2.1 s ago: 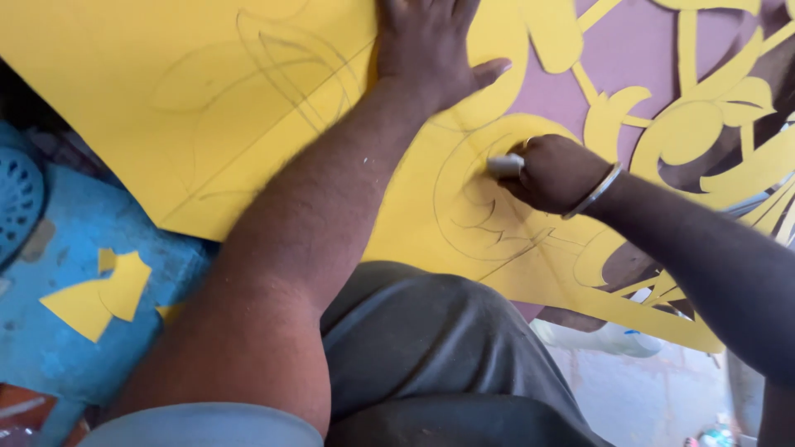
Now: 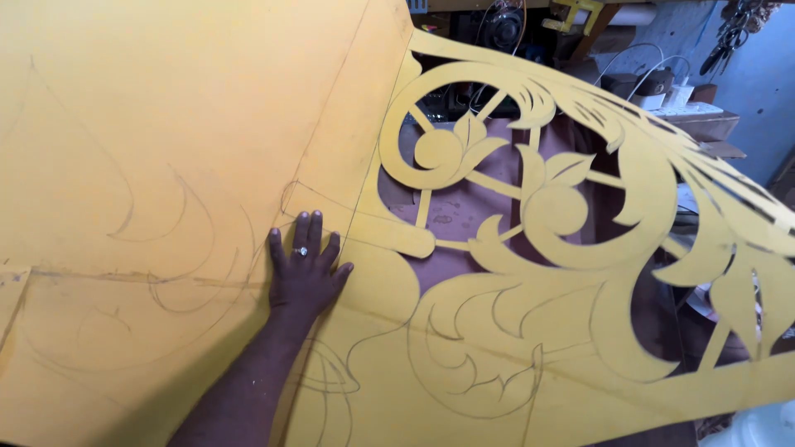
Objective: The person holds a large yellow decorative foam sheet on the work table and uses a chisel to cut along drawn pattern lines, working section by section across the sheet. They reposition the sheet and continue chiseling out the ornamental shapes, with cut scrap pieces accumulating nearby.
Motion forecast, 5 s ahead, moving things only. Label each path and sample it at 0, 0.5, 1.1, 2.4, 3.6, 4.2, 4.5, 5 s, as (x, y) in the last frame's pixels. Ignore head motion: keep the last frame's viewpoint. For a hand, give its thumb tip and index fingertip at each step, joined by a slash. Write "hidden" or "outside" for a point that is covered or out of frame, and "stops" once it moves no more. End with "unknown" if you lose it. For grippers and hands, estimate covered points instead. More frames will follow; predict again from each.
large yellow decorative foam sheet: (373, 255) (378, 252) (371, 262) (365, 281) (367, 303) stops
flat metal chisel: hidden hidden hidden (478, 306) (457, 299) (451, 302) (449, 302) (448, 310)
left hand: (348, 266)/(333, 232) (359, 259)/(342, 222) (376, 289)/(339, 235) (380, 326)/(345, 258) (382, 332)/(340, 265) stops

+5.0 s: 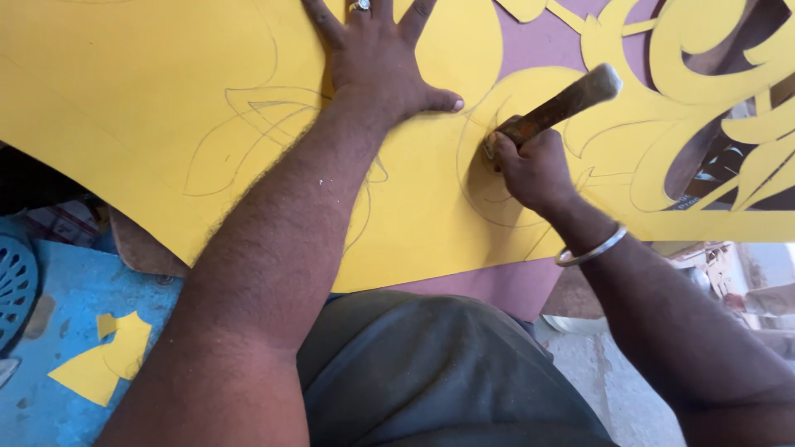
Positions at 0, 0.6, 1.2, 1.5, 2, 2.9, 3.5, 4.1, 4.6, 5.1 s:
large yellow decorative foam sheet: (450, 60) (456, 58) (458, 62) (458, 61) (459, 62) (452, 26) (463, 12) (456, 19) (456, 32) (460, 27)
flat metal chisel: (555, 112) (542, 132) (585, 122) (581, 119) (578, 109) (530, 106) (502, 113) (557, 115) (551, 117) (525, 100)
right hand: (496, 135)/(494, 148) (496, 160)/(498, 159) (518, 119)/(505, 145) (516, 117)/(502, 145) (513, 117)/(504, 147) (484, 134)/(484, 147) (475, 143)/(488, 159) (506, 113)/(493, 133) (498, 117)/(485, 147) (481, 128)/(480, 143)

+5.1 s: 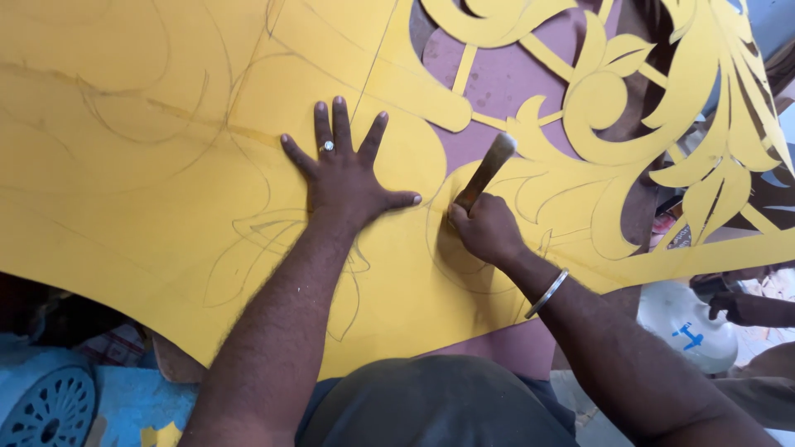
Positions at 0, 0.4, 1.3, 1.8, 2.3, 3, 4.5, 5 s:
flat metal chisel: (483, 176) (469, 184) (472, 202) (496, 182) (476, 177) (489, 185) (489, 207) (486, 207)
right hand: (452, 207)/(458, 219) (446, 213)/(453, 226) (451, 224)/(456, 230) (457, 197)/(461, 208) (451, 208)/(463, 216) (455, 204)/(456, 208) (443, 211)/(451, 242) (442, 214)/(453, 246)

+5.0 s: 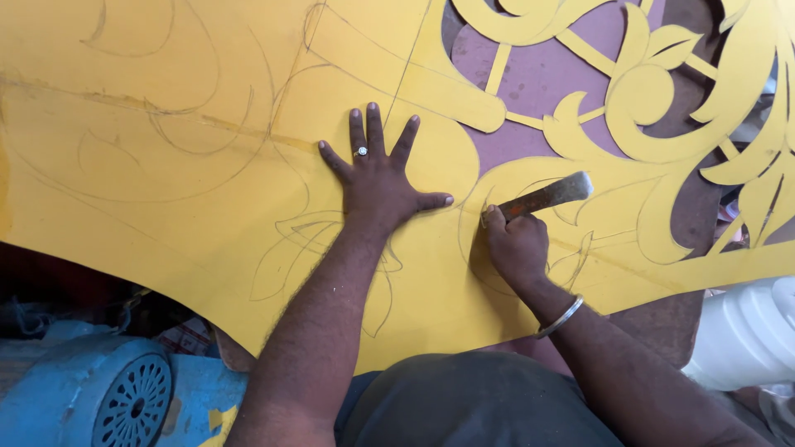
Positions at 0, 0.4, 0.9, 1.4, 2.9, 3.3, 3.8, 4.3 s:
large yellow decorative foam sheet: (435, 143) (435, 147) (436, 148) (432, 146) (413, 149) stops
flat metal chisel: (537, 201) (526, 191) (508, 198) (507, 184) (521, 238) (518, 247) (518, 247) (549, 245)
left hand: (449, 205)/(409, 117) (449, 205)/(410, 118) (449, 207)/(409, 120) (448, 209)/(407, 122) (422, 206)/(382, 135) stops
right hand: (489, 209)/(502, 242) (485, 211)/(502, 237) (483, 223)/(492, 230) (486, 215)/(509, 226) (482, 235)/(482, 233) (478, 241)/(479, 234) (477, 243)/(479, 234) (498, 240)/(497, 233)

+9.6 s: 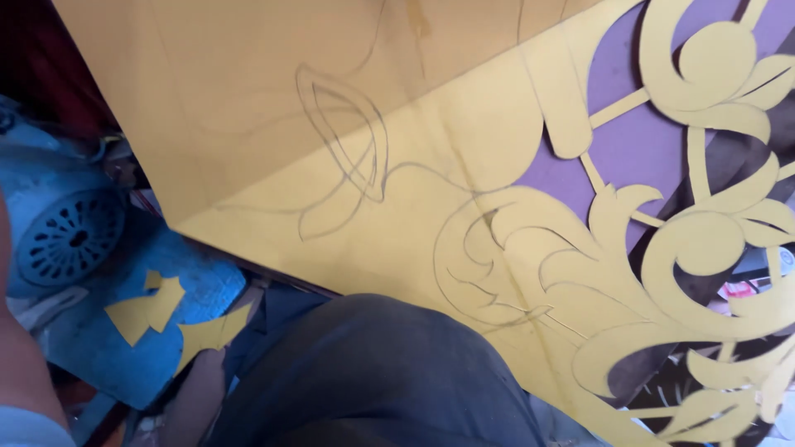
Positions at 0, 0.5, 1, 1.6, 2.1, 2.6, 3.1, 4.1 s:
large yellow decorative foam sheet: (466, 137) (466, 137) (466, 137) (499, 136) (526, 145) (534, 156) (541, 158) (558, 143)
flat metal chisel: hidden hidden hidden (600, 325) (589, 306) (601, 282) (574, 207) (569, 194)

